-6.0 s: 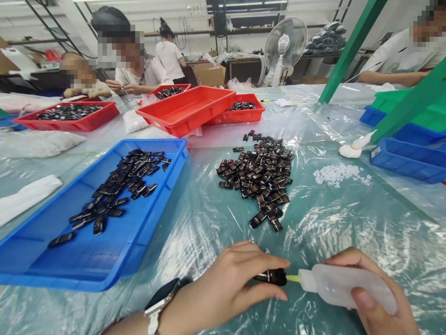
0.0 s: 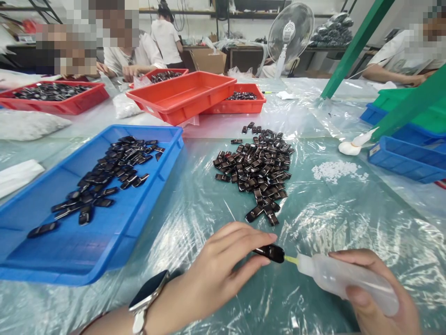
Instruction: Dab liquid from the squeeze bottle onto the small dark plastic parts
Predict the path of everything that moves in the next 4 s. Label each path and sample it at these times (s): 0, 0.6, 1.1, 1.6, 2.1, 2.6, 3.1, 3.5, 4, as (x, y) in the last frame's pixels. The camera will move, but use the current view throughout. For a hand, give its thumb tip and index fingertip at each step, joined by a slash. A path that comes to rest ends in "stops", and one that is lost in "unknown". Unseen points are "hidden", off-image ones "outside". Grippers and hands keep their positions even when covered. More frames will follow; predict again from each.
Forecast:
translucent squeeze bottle with yellow nozzle: hidden hidden (354, 280) (331, 225) (329, 233) (329, 233) (329, 233) (329, 233) hidden
small dark plastic part: (269, 252) (269, 252) (261, 239) (255, 228) (258, 230) (264, 242) (273, 260) (281, 283) hidden
left hand: (267, 262)/(280, 241) (266, 262)/(279, 242) (258, 246)/(270, 228) (255, 235)/(265, 224) (257, 238)/(269, 226) (262, 249)/(278, 239) (268, 265)/(291, 255) (272, 290)/(292, 273) (205, 196)/(204, 172)

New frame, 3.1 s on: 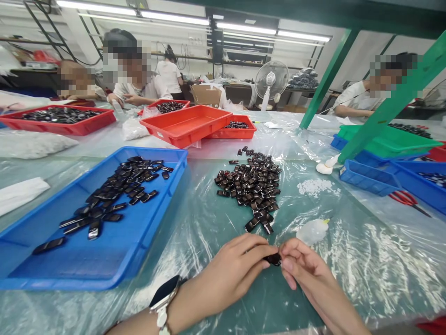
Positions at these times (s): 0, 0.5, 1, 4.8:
small dark plastic part: (272, 259) (279, 274) hidden hidden
small dark plastic part: (252, 224) (252, 224) (252, 224) (263, 256)
left hand: (268, 264)/(286, 253) (273, 280)/(287, 264) (214, 207)/(213, 187) (270, 263)/(272, 252)
right hand: (283, 253)/(282, 258) (290, 262)/(281, 250) unknown

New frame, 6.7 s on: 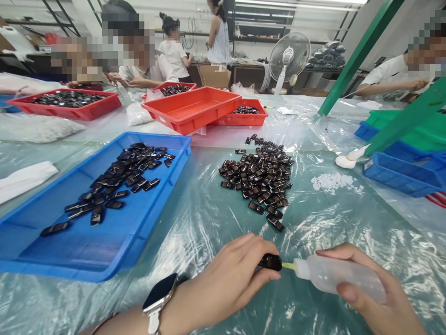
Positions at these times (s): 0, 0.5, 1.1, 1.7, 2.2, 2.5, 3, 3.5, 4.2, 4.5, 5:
small dark plastic part: (270, 262) (270, 262) (269, 260) (268, 253) (267, 248) (268, 252) stops
left hand: (281, 276)/(277, 263) (281, 275)/(277, 263) (280, 275)/(277, 262) (272, 267)/(273, 258) (269, 254)/(278, 245) (272, 260)/(279, 251) (272, 262)/(279, 254) stops
right hand: (336, 276)/(321, 264) (333, 273)/(319, 264) (331, 273)/(319, 266) (326, 269)/(318, 260) (330, 269)/(321, 259) (332, 271)/(322, 259) (336, 274)/(323, 261) (334, 271)/(324, 261) stops

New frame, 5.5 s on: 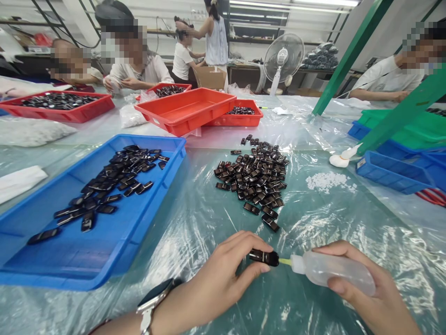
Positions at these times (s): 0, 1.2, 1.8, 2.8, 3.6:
translucent squeeze bottle with yellow nozzle: (333, 273) (335, 273) (342, 221) (313, 223) (328, 215)
small dark plastic part: (263, 258) (264, 256) (240, 222) (238, 220) (246, 231)
left hand: (267, 265)/(274, 256) (266, 263)/(274, 256) (244, 224)/(249, 216) (239, 225)/(242, 214) (248, 237)/(254, 225)
right hand: (324, 269)/(317, 263) (328, 273)/(316, 259) (337, 228)/(333, 215) (313, 228)/(308, 219) (255, 235)/(250, 241)

